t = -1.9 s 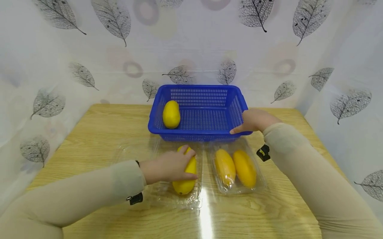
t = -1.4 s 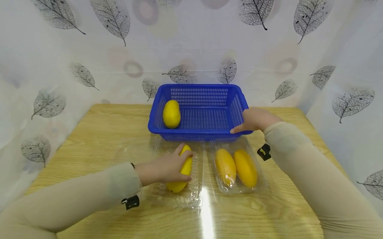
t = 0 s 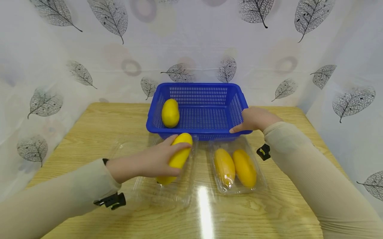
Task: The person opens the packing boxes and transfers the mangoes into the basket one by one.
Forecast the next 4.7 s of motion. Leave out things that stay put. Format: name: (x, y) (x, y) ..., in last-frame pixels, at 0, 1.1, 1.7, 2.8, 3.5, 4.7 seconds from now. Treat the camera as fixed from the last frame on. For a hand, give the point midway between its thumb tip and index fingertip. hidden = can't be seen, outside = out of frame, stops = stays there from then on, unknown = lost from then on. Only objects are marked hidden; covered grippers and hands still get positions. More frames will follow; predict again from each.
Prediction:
yellow mango with a curved tip: (176, 159) (183, 124) (186, 119) (187, 109) (190, 105) (186, 117)
left hand: (186, 158) (193, 119) (196, 114) (198, 101) (200, 98) (192, 111)

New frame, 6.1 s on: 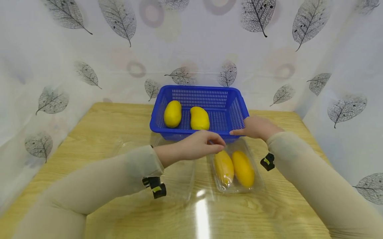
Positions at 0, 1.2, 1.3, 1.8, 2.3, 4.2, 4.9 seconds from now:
clear plastic clamshell box: (235, 168) (234, 167) (234, 167) (233, 166) (232, 166) (235, 174) (236, 177)
left hand: (225, 149) (211, 171) (211, 176) (212, 184) (213, 185) (212, 154) (212, 152)
right hand: (239, 134) (225, 194) (225, 193) (222, 187) (218, 184) (220, 190) (214, 151)

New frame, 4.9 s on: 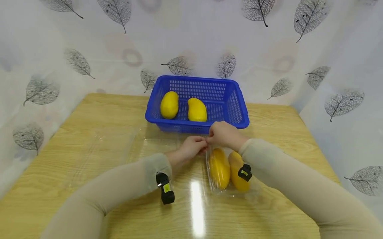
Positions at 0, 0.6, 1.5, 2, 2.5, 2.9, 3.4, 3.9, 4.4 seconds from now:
left hand: (208, 144) (210, 143) (204, 138) (195, 136) (197, 133) (197, 132) (160, 108) (158, 111) (159, 121)
right hand: (211, 143) (213, 142) (247, 125) (272, 133) (266, 145) (263, 149) (260, 150) (236, 154) (219, 159)

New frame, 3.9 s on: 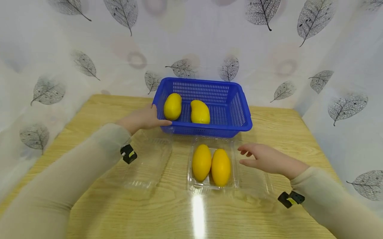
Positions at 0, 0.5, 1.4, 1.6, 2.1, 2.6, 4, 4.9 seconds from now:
orange-yellow mango: (202, 163) (202, 163) (201, 163) (201, 163) (201, 163) (203, 162) (211, 156) (217, 153)
left hand: (161, 113) (162, 122) stops
right hand: (239, 156) (222, 161) (199, 166) (197, 167) (196, 167) (198, 162) (206, 156) (213, 155)

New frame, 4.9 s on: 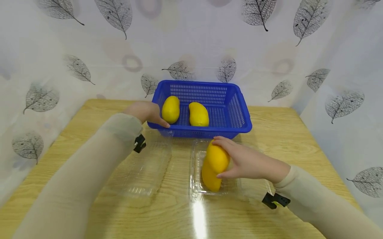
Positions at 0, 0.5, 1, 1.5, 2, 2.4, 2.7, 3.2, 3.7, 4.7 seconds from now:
orange-yellow mango: (218, 156) (218, 154) (220, 147) (222, 130) (221, 115) (221, 112) (219, 110) (217, 112) (216, 115) (214, 110)
right hand: (214, 159) (215, 156) (218, 147) (221, 129) (220, 114) (218, 112) (216, 111) (214, 113) (213, 116) (218, 108)

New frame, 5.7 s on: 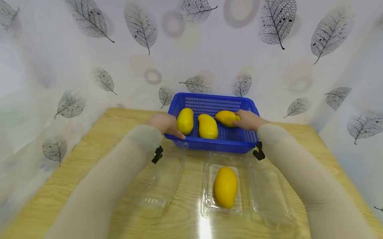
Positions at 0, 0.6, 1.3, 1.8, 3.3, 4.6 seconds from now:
orange-yellow mango: (228, 119) (231, 134) stops
orange-yellow mango: (226, 187) (226, 187) (225, 187) (224, 187) (226, 184) (228, 168)
right hand: (233, 118) (231, 169) (225, 187) (223, 188) (224, 184) (228, 169)

